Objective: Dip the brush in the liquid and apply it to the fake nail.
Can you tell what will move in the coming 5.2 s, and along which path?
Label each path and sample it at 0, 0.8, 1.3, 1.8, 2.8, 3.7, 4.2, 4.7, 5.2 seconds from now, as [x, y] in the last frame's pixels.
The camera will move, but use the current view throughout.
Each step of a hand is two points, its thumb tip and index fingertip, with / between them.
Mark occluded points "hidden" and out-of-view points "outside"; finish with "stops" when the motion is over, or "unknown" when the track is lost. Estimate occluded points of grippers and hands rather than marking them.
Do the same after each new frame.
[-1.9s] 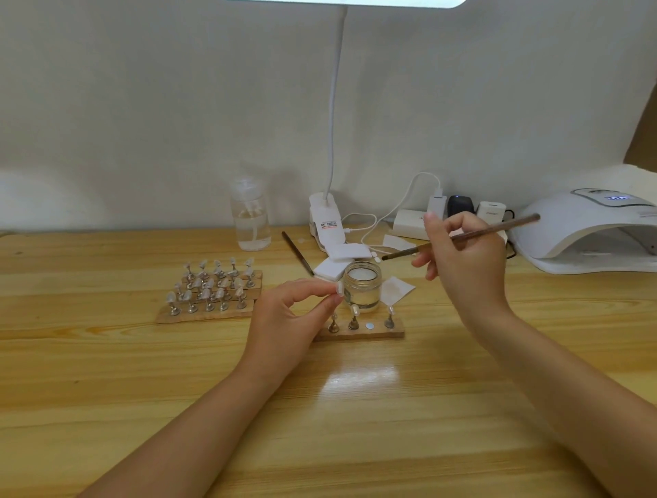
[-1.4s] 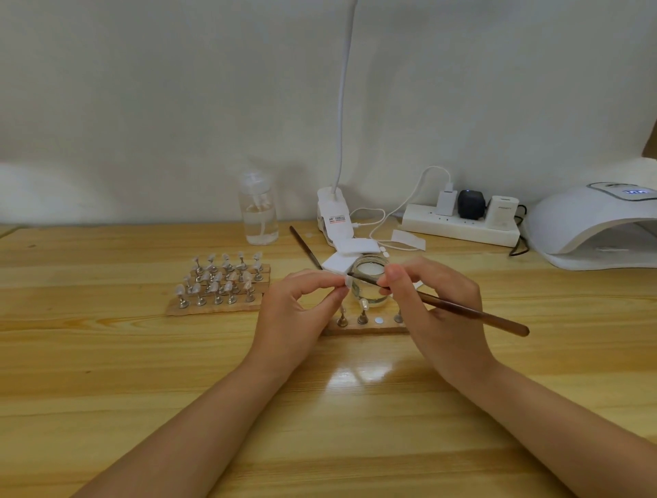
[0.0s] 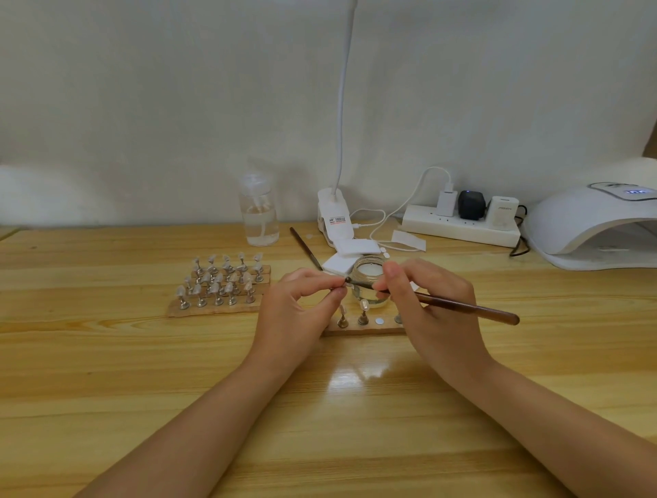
brown-handled nail brush: [433, 300] [445, 294] [448, 293] [445, 293] [449, 288] [445, 297] [445, 295] [443, 297] [442, 300]
left hand: [347, 289]/[354, 278] [347, 290]/[355, 279] [346, 290]/[354, 279] [347, 290]/[355, 279] [344, 289]/[351, 281] [350, 296]/[354, 287] stops
right hand: [389, 262]/[372, 286] [402, 252]/[379, 278] [401, 251]/[381, 279] [401, 252]/[379, 276] [409, 245]/[385, 281] [394, 254]/[378, 289] [398, 255]/[380, 292] [399, 255]/[380, 289] [399, 259]/[375, 291]

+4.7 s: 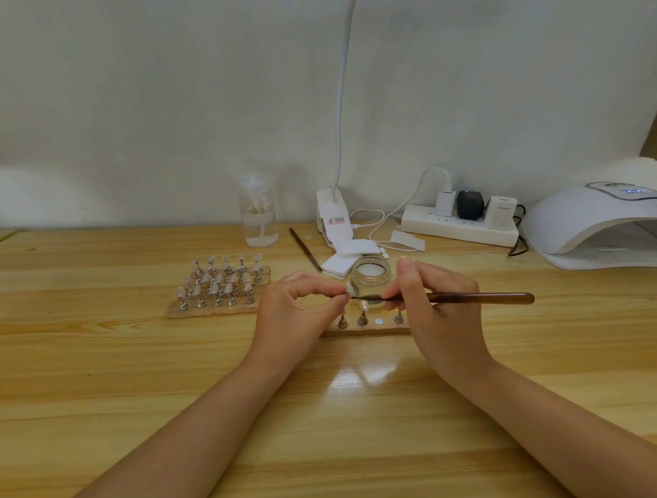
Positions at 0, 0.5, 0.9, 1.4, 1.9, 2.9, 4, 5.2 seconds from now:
right hand: [398, 256]/[379, 290] [398, 260]/[374, 291] [393, 262]/[372, 293] [388, 258]/[372, 287] [392, 248]/[376, 284] [410, 250]/[376, 285] stops

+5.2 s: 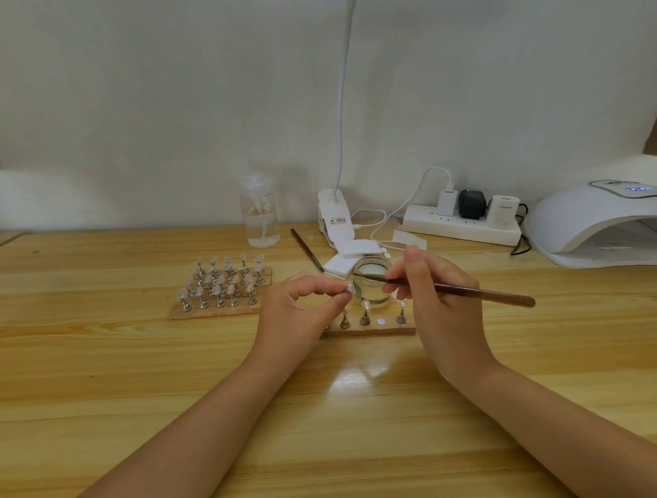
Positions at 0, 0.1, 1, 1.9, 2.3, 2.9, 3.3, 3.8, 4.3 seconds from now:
brown-handled nail brush: [445, 289] [439, 290] [432, 297] [450, 290] [446, 238] [401, 231] [440, 219] [447, 220] [445, 250]
right hand: [411, 250]/[382, 278] [403, 253]/[378, 278] [396, 259]/[374, 282] [403, 244]/[386, 290] [402, 217]/[410, 239] [361, 225]/[385, 249] [405, 202]/[423, 235] [412, 201]/[433, 235] [406, 219]/[390, 243]

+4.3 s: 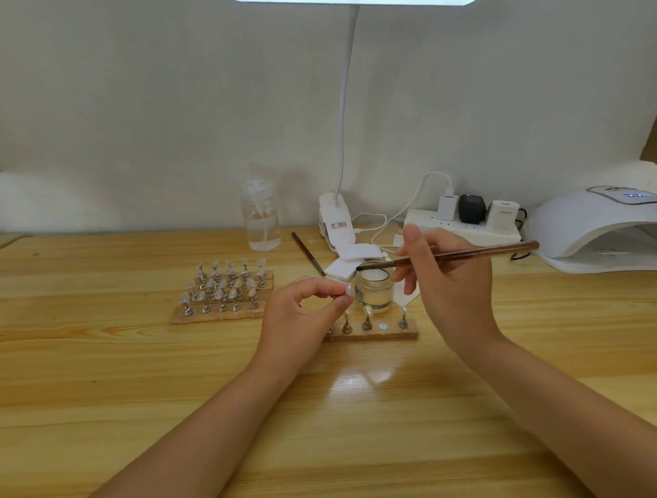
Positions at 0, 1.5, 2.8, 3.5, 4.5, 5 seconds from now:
brown-handled nail brush: [448, 257] [438, 276] [442, 287] [432, 291] [437, 281] [458, 272]
right hand: [409, 226]/[393, 249] [400, 239]/[382, 275] [410, 249]/[381, 284] [403, 256]/[374, 290] [420, 240]/[384, 282] [461, 230]/[397, 265]

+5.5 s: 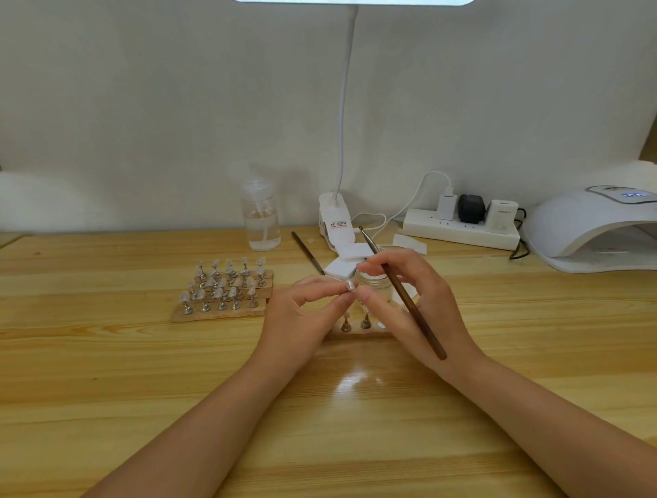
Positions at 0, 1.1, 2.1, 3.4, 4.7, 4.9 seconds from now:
brown-handled nail brush: [403, 294] [436, 302] [429, 316] [425, 315] [406, 234] [401, 237]
fake nail on small metal stand: [351, 286] [392, 299] [385, 318] hidden [384, 320] [384, 320]
fake nail on small metal stand: [403, 319] [403, 319] [403, 319] [379, 305] [352, 288] [351, 287]
left hand: [355, 296]/[362, 282] [375, 326]/[359, 283] [369, 332]/[361, 287] [392, 320]/[395, 297] [355, 295]/[361, 286] [354, 295]/[360, 286]
right hand: [353, 291]/[364, 261] [384, 298]/[396, 271] [380, 321]/[385, 293] [372, 306]/[383, 281] [370, 225]/[384, 249] [361, 237]/[382, 256]

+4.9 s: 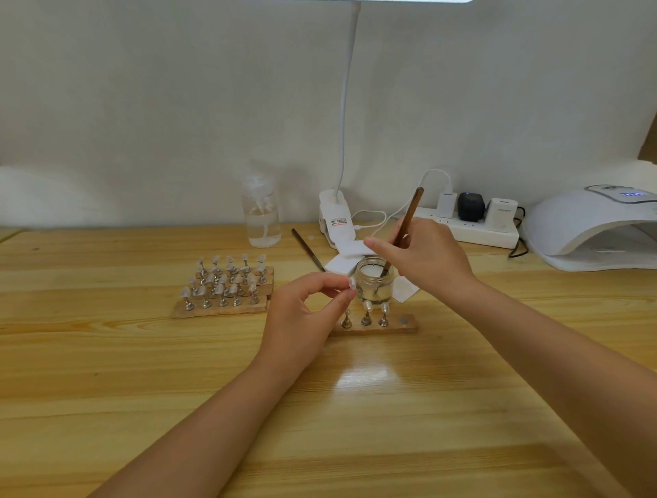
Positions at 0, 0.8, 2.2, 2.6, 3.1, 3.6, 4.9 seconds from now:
brown-handled nail brush: [401, 234] [447, 222] [450, 303] [438, 306] [436, 305] [440, 302] [459, 298]
right hand: [362, 234]/[383, 254] [415, 206]/[426, 230] [391, 266]/[386, 284] [379, 272]/[373, 287] [377, 269]/[375, 290] [386, 264]/[378, 290] [405, 257]/[392, 282]

